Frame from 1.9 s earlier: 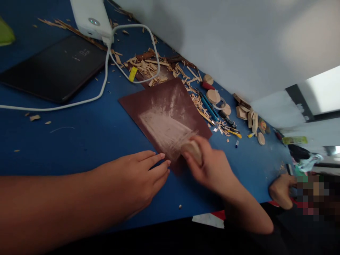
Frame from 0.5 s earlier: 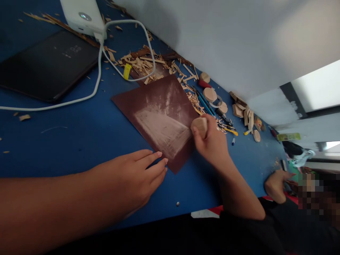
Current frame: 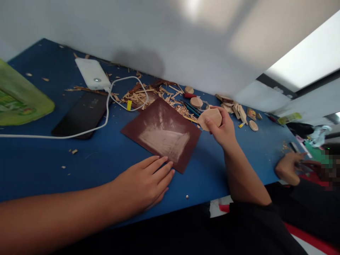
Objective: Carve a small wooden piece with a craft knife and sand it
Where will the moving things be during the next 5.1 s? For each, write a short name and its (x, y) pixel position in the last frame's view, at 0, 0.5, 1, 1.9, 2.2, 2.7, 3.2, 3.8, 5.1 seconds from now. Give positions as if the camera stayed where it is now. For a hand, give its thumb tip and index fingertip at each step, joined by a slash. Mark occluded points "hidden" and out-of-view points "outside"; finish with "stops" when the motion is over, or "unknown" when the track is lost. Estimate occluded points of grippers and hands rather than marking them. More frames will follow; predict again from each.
oval wooden piece: (210, 118) (202, 139) (209, 140) (188, 111) (180, 113) (175, 115) (176, 120) (168, 122) (165, 126)
reddish-brown sandpaper sheet: (163, 134) (164, 135) (168, 136) (159, 149) (160, 148) (156, 149) (161, 156) stops
left hand: (167, 186)/(175, 172) (155, 160)/(134, 127) (160, 172)/(145, 142) (167, 237)/(175, 203) (154, 213)/(148, 169) (145, 186)/(150, 169) (150, 196)/(151, 176) (146, 191)/(152, 175) (149, 191)/(153, 175)
right hand: (206, 118)/(211, 109) (198, 138)/(200, 136) (213, 139)/(210, 134) (189, 107)/(188, 108) (180, 113)/(183, 114) (173, 120)/(175, 113) (174, 125)/(177, 118) (165, 129)/(167, 122) (159, 138)/(166, 132)

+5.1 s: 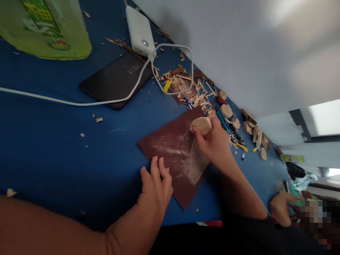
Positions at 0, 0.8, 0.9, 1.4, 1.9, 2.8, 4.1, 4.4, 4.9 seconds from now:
oval wooden piece: (201, 126) (215, 130) (203, 134) (201, 127) (192, 133) (189, 137) (213, 129) (211, 132) (207, 134)
right hand: (191, 137)/(199, 132) (209, 126)/(212, 125) (196, 134)/(198, 130) (191, 132)/(194, 128) (187, 133)/(190, 129) (185, 140)/(187, 135) (216, 130)/(204, 129) (213, 140)/(201, 134) (207, 141)/(204, 132)

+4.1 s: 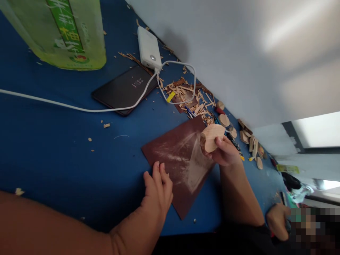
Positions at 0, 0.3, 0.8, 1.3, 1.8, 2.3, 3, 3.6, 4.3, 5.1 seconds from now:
oval wooden piece: (212, 137) (211, 141) (207, 142) (199, 146) (221, 134) (219, 136) (220, 137) (220, 137) (221, 137) (226, 137)
reddish-brown sandpaper sheet: (181, 161) (181, 162) (180, 161) (179, 161) (194, 159) stops
left hand: (160, 192)/(169, 179) (160, 192)/(169, 179) (162, 194)/(170, 179) (162, 206)/(169, 185) (206, 172)/(200, 128) (202, 184)/(199, 129) (200, 187)/(200, 130) (201, 187)/(201, 130) (200, 187)/(200, 129) (203, 177)/(198, 128)
right hand: (215, 138)/(204, 136) (212, 148)/(201, 142) (207, 148)/(204, 140) (199, 153)/(201, 146) (221, 137)/(221, 127) (214, 141)/(219, 133) (215, 143)/(222, 135) (215, 143)/(223, 135) (215, 143)/(223, 134) (221, 144)/(227, 134)

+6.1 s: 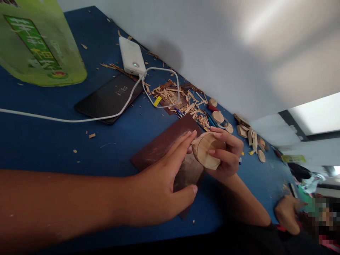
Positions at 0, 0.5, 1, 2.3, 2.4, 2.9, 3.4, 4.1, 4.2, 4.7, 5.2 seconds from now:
oval wooden piece: (207, 150) (206, 151) (206, 126) (197, 130) (190, 136) (202, 129) (202, 126) (212, 101) (217, 105) (219, 118) (200, 121)
reddish-brown sandpaper sheet: (176, 160) (176, 160) (175, 157) (174, 160) (173, 160) (176, 171) (177, 174) (179, 171) (179, 171) (174, 158) (173, 157)
left hand: (194, 187)/(193, 134) (196, 185)/(194, 138) (181, 230)/(199, 203) (159, 232)/(177, 188) (159, 229)/(180, 189) (163, 233)/(171, 203) (168, 235)/(168, 202) (158, 218)/(166, 196) (158, 221)/(165, 197) (158, 202)/(164, 180) (162, 201)/(164, 181)
right hand: (201, 157)/(210, 156) (202, 155)/(208, 154) (202, 134)/(205, 123) (195, 136)/(194, 119) (191, 140)/(188, 123) (199, 134)/(202, 118) (202, 126)/(204, 120) (216, 91)/(214, 94) (223, 97)/(221, 99) (220, 115)/(221, 110) (197, 125)/(201, 108)

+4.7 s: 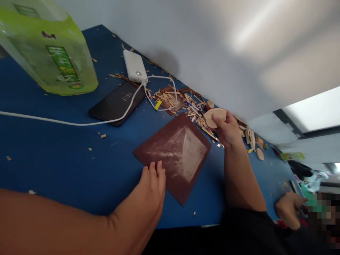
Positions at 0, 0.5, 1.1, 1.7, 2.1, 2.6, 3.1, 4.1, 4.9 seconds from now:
oval wooden piece: (214, 118) (197, 121) (182, 136) (188, 127) (180, 137) (179, 135) (183, 162) (189, 169) (177, 148)
right hand: (214, 115)/(216, 111) (194, 125)/(198, 110) (184, 135)/(180, 124) (186, 131)/(185, 120) (180, 138)/(177, 127) (178, 141)/(174, 132) (180, 164)/(171, 154) (190, 173)/(182, 167) (176, 150)/(173, 141)

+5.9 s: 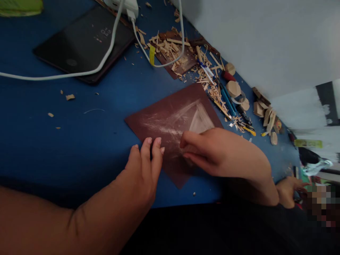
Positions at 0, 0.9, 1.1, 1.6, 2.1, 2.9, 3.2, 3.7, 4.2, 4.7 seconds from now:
oval wooden piece: (192, 152) (178, 124) (188, 147) (185, 136) (184, 125) (190, 123) (204, 107) (222, 93) (214, 96) (213, 91)
reddish-brown sandpaper sheet: (175, 129) (174, 135) (174, 133) (175, 134) (175, 136) (177, 136) (179, 136) (178, 132) (178, 131) (178, 126)
left hand: (154, 174)/(163, 154) (154, 172)/(163, 153) (154, 174)/(164, 153) (154, 175)/(164, 153) (155, 174)/(163, 153) (156, 172)/(164, 154) (156, 172)/(164, 154) (153, 173)/(166, 155) (158, 184)/(167, 156) (160, 179)/(168, 151)
right hand: (189, 155)/(184, 151) (177, 125)/(176, 117) (185, 147)/(186, 144) (178, 137)/(179, 130) (180, 131)/(178, 116) (191, 121)/(190, 113) (196, 114)/(199, 104) (213, 96)/(219, 90) (207, 99)/(208, 91) (205, 95)/(206, 86)

